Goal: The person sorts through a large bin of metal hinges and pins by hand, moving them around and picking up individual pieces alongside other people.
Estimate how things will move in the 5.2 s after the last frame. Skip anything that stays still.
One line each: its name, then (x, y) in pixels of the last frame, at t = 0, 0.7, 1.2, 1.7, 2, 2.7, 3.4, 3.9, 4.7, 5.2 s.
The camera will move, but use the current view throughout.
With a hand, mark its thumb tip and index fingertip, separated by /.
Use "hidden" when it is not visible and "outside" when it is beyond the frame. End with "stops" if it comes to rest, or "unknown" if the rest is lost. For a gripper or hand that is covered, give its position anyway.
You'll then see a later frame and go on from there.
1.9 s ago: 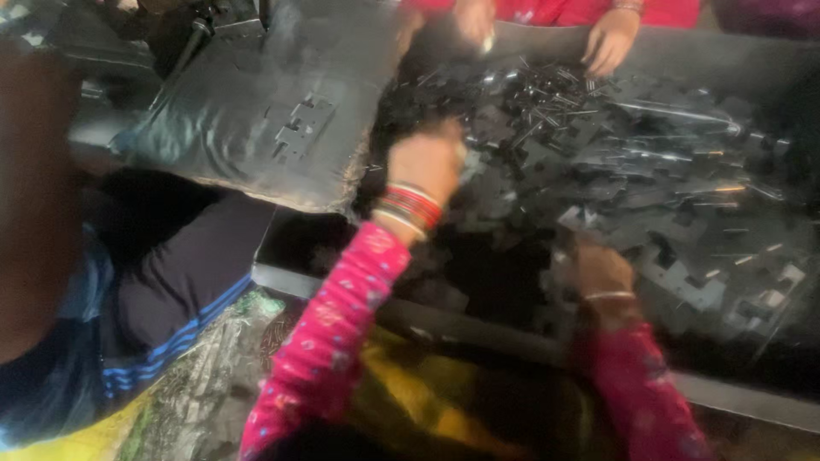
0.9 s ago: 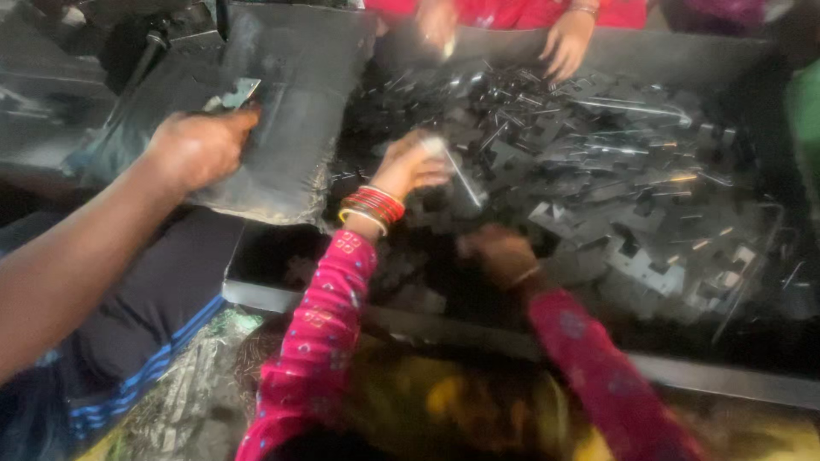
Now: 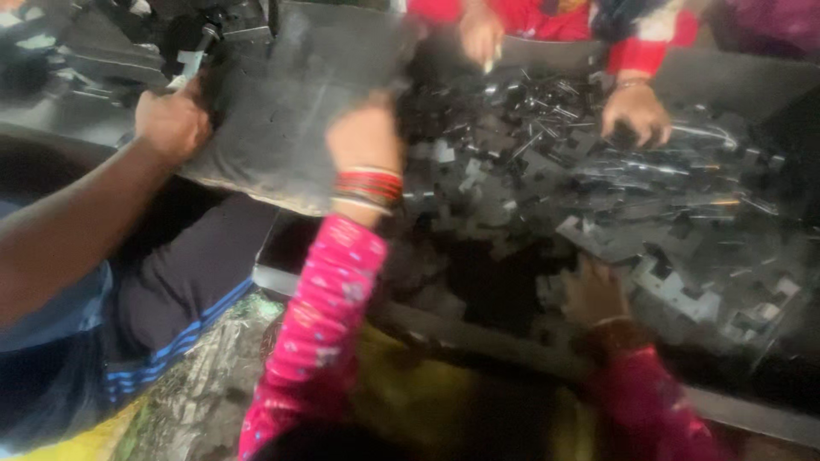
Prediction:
notched steel hinge: (388, 97) (313, 130) (313, 130) (313, 130) (313, 130) (313, 130) (313, 130) (313, 130) (313, 130) hidden
notched steel hinge: hidden hidden hidden (505, 162) (552, 259) (270, 112) (270, 131) (270, 131) hidden hidden
greenish steel hinge leaf: hidden hidden hidden (659, 256) (569, 256) hidden hidden hidden hidden hidden
notched steel hinge: hidden hidden hidden hidden hidden hidden hidden hidden (566, 272) (417, 123)
left hand: (389, 132)/(385, 124) (457, 251)/(458, 246) (450, 243)/(449, 242) (478, 170)/(480, 147) (551, 270)/(552, 257) (275, 119)/(264, 105) (504, 256)/(513, 243) (509, 256)/(515, 246) (563, 293)/(556, 267) (412, 140)/(415, 138)
right hand: (559, 303)/(564, 266) (632, 283)/(640, 269) (527, 311)/(517, 293) (616, 262)/(621, 245) (578, 261)/(564, 253) (537, 258)/(532, 242) (732, 263)/(762, 245) (541, 278)/(545, 281) (594, 248)/(567, 262) (564, 283)/(569, 280)

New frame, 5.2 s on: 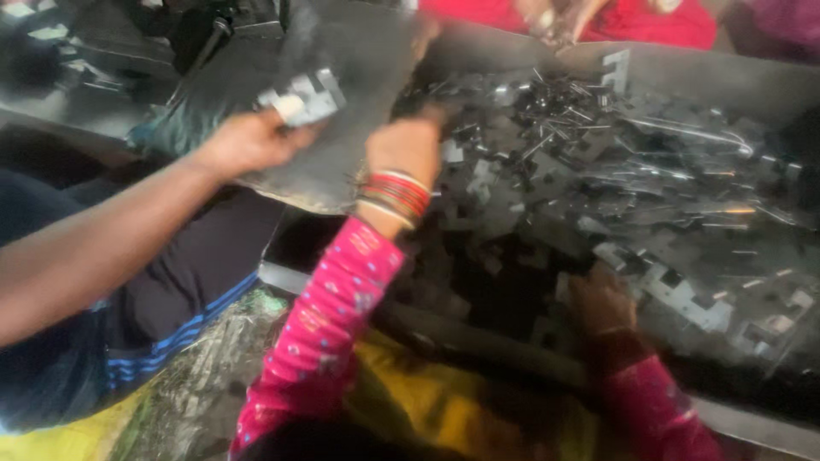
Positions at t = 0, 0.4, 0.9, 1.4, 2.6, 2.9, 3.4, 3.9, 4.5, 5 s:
notched steel hinge: (429, 118) (319, 127) hidden hidden hidden hidden hidden hidden hidden hidden
notched steel hinge: hidden hidden hidden hidden (456, 128) (313, 105) (312, 125) hidden hidden hidden
greenish steel hinge leaf: hidden hidden hidden hidden hidden hidden (647, 235) (529, 242) (641, 266) (589, 248)
notched steel hinge: hidden hidden hidden hidden hidden hidden hidden hidden (533, 164) (571, 252)
left hand: (423, 135)/(426, 133) (418, 132)/(400, 98) (497, 254)/(500, 247) (493, 237)/(498, 225) (447, 143)/(448, 153) (326, 101)/(320, 92) (505, 232)/(504, 234) (483, 212)/(486, 201) (527, 148)/(532, 142) (577, 255)/(571, 259)
right hand: (572, 285)/(577, 283) (567, 284)/(580, 273) (606, 272)/(613, 256) (548, 277)/(555, 272) (543, 243)/(553, 231) (540, 245)/(551, 229) (613, 222)/(610, 222) (521, 247)/(533, 245) (658, 247)/(634, 239) (606, 244)/(578, 247)

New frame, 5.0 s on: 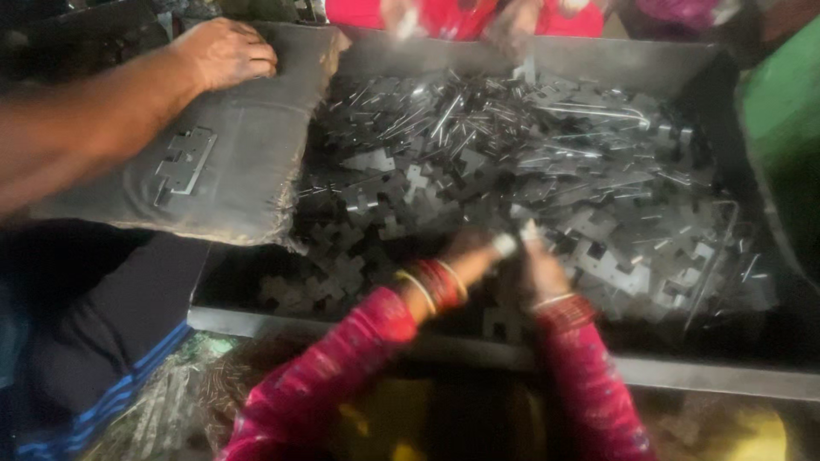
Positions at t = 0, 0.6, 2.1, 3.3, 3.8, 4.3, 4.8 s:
notched steel hinge: (507, 243) (256, 130) (215, 160) hidden hidden hidden hidden
greenish steel hinge leaf: hidden hidden hidden (521, 207) (479, 253) (508, 239) hidden
notched steel hinge: hidden hidden hidden hidden (426, 197) (495, 248) (240, 127)
left hand: (508, 246)/(506, 250) (249, 150)/(244, 135) (443, 236)/(438, 235) (417, 224)/(415, 221) (425, 192)/(416, 176) (502, 256)/(494, 237) (247, 140)/(242, 140)
right hand: (532, 231)/(510, 237) (459, 237)/(482, 223) (494, 221)/(499, 219) (503, 213)/(504, 200) (467, 262)/(475, 250) (514, 230)/(498, 229) (478, 236)/(490, 225)

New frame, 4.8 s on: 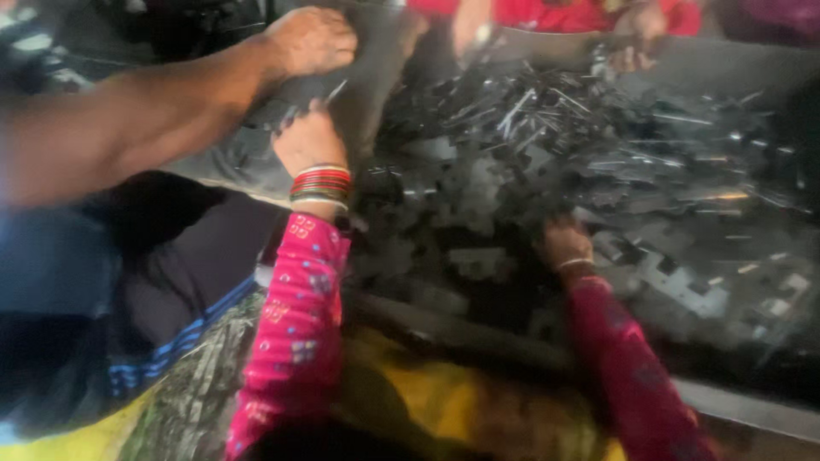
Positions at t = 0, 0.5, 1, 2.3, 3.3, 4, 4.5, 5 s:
notched steel hinge: (318, 102) (303, 130) (303, 130) hidden hidden hidden hidden hidden
notched steel hinge: hidden hidden hidden (439, 137) (309, 131) (309, 131) (309, 131) hidden
grey steel hinge leaf: hidden hidden hidden hidden (673, 262) (537, 273) (652, 242) hidden
notched steel hinge: hidden hidden hidden hidden hidden (508, 229) (518, 196) (533, 212)
left hand: (328, 115)/(323, 114) (500, 240)/(496, 238) (476, 247)/(472, 248) (438, 160)/(445, 143) (496, 259)/(497, 251) (502, 236)/(500, 221) (521, 186)/(521, 181) (518, 233)/(511, 234)
right hand: (536, 237)/(550, 227) (600, 221)/(599, 214) (524, 276)/(541, 271) (588, 264)/(611, 248) (688, 259)/(669, 247) (532, 286)/(522, 283) (615, 243)/(620, 235) (551, 263)/(545, 254)

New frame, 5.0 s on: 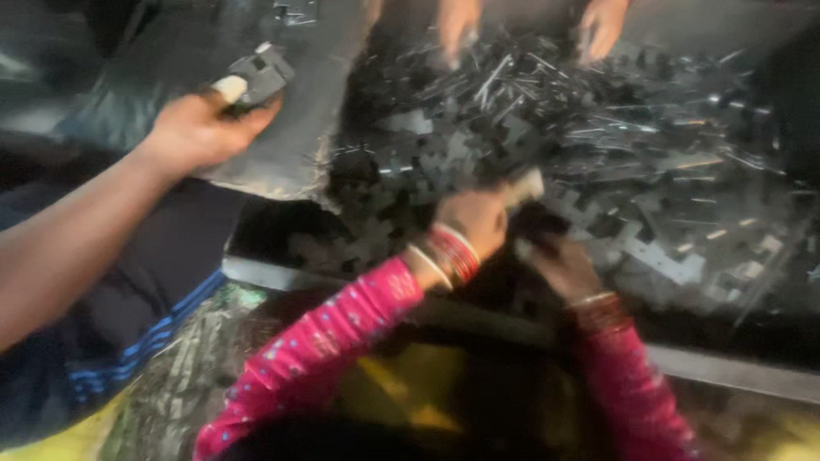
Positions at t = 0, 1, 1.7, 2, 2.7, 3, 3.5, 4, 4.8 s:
notched steel hinge: (519, 191) (257, 115) (257, 115) (257, 115) hidden hidden hidden hidden hidden
notched steel hinge: hidden hidden hidden (468, 143) (498, 160) (262, 88) (263, 114) stops
left hand: (504, 213)/(497, 214) (427, 200)/(425, 201) (453, 203)/(452, 201) (470, 127)/(478, 126) (484, 176)/(485, 163) (276, 92)/(275, 91) (454, 197)/(452, 189) (411, 214)/(409, 212) (466, 189)/(476, 167)
right hand: (538, 242)/(532, 233) (661, 236)/(640, 230) (492, 236)/(495, 239) (562, 202)/(564, 216) (524, 243)/(532, 234) (527, 278)/(538, 263) (531, 276)/(549, 263) (583, 249)/(579, 243) (553, 253)/(557, 243)

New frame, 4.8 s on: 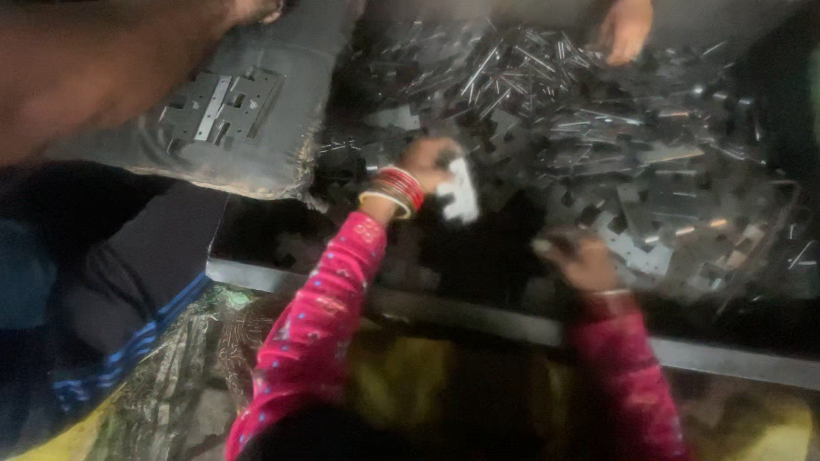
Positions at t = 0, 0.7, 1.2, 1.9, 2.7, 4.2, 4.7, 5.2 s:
notched steel hinge: (457, 188) (511, 188) (249, 64) (248, 83) (248, 83) hidden hidden hidden
notched steel hinge: hidden hidden hidden hidden (492, 156) (406, 111) (452, 137) (198, 113)
left hand: (452, 185)/(462, 163) (498, 207)/(500, 193) (279, 72)/(238, 39) (464, 210)/(470, 199) (478, 155)/(476, 145) (407, 123)/(411, 115) (440, 146)/(449, 144) (209, 86)/(178, 59)
right hand: (540, 246)/(544, 236) (533, 238)/(545, 224) (577, 226)/(579, 213) (604, 247)/(609, 235) (503, 243)/(513, 248) (576, 260)/(600, 241) (601, 257)/(599, 238) (578, 252)/(599, 226)

